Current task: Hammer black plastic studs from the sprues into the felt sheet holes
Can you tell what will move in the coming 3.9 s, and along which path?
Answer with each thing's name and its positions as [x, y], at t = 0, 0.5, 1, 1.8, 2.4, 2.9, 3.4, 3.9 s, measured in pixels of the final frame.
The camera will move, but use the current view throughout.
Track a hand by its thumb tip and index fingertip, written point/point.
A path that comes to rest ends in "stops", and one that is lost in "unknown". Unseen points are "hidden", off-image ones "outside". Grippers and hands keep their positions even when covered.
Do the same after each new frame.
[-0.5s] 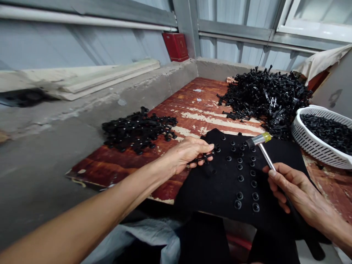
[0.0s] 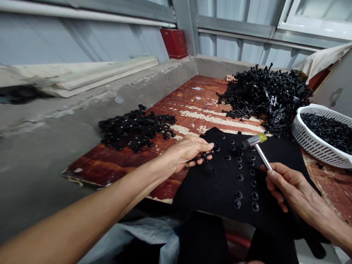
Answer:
small mallet with yellow tip: [269, 168] [256, 157] [243, 146] [242, 144] [241, 155] [234, 151] [280, 168] [277, 172]
black plastic sprue: [204, 158] [206, 160] [207, 160] [208, 161] [213, 159] [222, 168] hidden hidden
left hand: [218, 147]/[209, 153] [216, 147]/[210, 153] [220, 148]/[211, 154] [214, 147]/[211, 155] [216, 143]/[214, 144] [223, 167]/[222, 171] [222, 159]/[215, 168] [224, 158]/[216, 168]

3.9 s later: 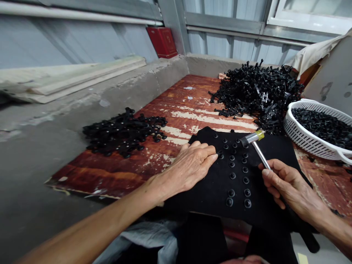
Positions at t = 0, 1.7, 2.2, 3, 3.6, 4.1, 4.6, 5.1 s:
small mallet with yellow tip: [268, 168] [244, 157] [265, 167] [270, 165] [270, 164] [270, 165] [250, 136] [239, 136]
black plastic sprue: hidden hidden [207, 161] [205, 132] [207, 132] stops
left hand: [216, 157]/[209, 168] [216, 156]/[212, 165] [201, 166]/[218, 156] [208, 135]/[207, 137] [208, 135]/[208, 137] [209, 135]/[209, 138] stops
right hand: [261, 168]/[261, 174] [258, 173]/[241, 150] [262, 168]/[255, 160] [265, 165]/[262, 160] [266, 163]/[263, 160] [267, 165]/[262, 158] [250, 146]/[238, 125] [244, 142]/[230, 126]

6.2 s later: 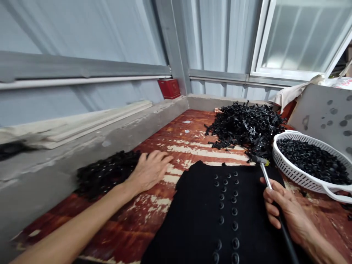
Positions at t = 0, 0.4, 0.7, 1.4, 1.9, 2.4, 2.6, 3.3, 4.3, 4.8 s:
small mallet with yellow tip: [271, 191] [272, 190] [271, 190] [274, 194] [276, 200] [269, 207] [264, 209] [244, 199] [267, 198] [267, 197]
black plastic sprue: hidden [217, 141] [220, 146] [222, 155] [235, 166] [237, 228] [234, 218] [226, 198] [206, 186] [207, 187]
left hand: [165, 162]/[169, 161] [210, 144]/[211, 143] [222, 146]/[220, 147] [223, 162]/[220, 156] [238, 159]/[229, 159] [250, 215]/[241, 211] [240, 201]/[232, 192] [223, 199]/[223, 209] [210, 174]/[206, 184] [210, 175]/[205, 185]
right hand: [265, 186]/[263, 182] [266, 186]/[262, 182] [265, 186]/[262, 182] [266, 187]/[264, 185] [264, 186]/[264, 188] [248, 198]/[254, 198] [244, 201]/[253, 204] [224, 193]/[234, 193] [261, 197]/[266, 211] [260, 197]/[264, 209]

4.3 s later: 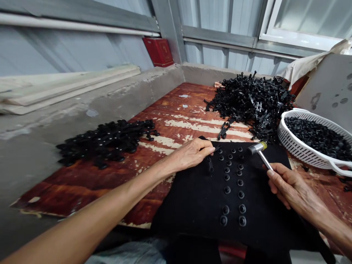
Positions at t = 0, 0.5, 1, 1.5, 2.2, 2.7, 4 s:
small mallet with yellow tip: [272, 172] [272, 171] [256, 153] [244, 148] [248, 149] [261, 157] [256, 158]
black plastic sprue: [210, 160] [210, 161] [211, 161] [210, 161] [213, 163] [211, 158] [218, 155]
left hand: [214, 149]/[209, 158] [213, 149]/[208, 159] [214, 150]/[209, 159] [214, 150]/[209, 160] [215, 151]/[209, 161] [204, 156]/[212, 151] [215, 153]/[218, 157]
right hand: [267, 171]/[269, 183] [266, 171]/[268, 181] [257, 162]/[245, 139] [250, 161]/[237, 141] [249, 160]/[237, 141] [260, 158]/[252, 146] [254, 158]/[247, 150]

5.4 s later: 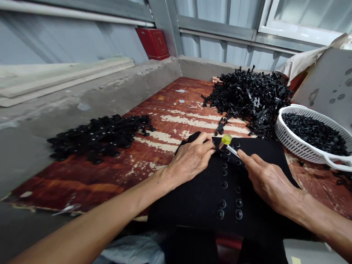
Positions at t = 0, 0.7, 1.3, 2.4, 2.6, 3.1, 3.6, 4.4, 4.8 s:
small mallet with yellow tip: [242, 158] [258, 155] [251, 171] [275, 234] [279, 245] [249, 244] [240, 247] [250, 244] [270, 249]
black plastic sprue: [216, 149] [208, 160] [223, 172] [214, 233] [217, 229] [222, 248] outside outside outside
left hand: [212, 150]/[216, 152] [200, 150]/[213, 159] [214, 151]/[213, 154] [215, 229]/[200, 259] [216, 227]/[205, 252] [224, 253]/[223, 245] [223, 258]/outside [230, 261]/outside [226, 236]/[213, 244]
right hand: [255, 171]/[238, 150] [247, 156]/[245, 156] [230, 170]/[239, 175] [265, 240]/[248, 223] [275, 249]/[257, 235] [237, 251]/[235, 249] [223, 252]/[228, 261] [232, 241]/[237, 250] [256, 249]/[251, 249]

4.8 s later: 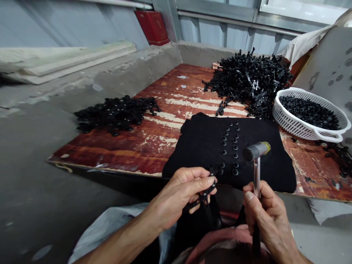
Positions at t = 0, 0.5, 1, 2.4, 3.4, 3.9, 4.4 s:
small mallet with yellow tip: [257, 193] [259, 196] [259, 196] [253, 183] [266, 197] stops
right hand: [245, 191]/[243, 195] [249, 194]/[246, 199] [260, 211]/[254, 180] [270, 209]/[254, 174] [270, 212]/[265, 183] [267, 212]/[264, 183] [266, 211]/[262, 182]

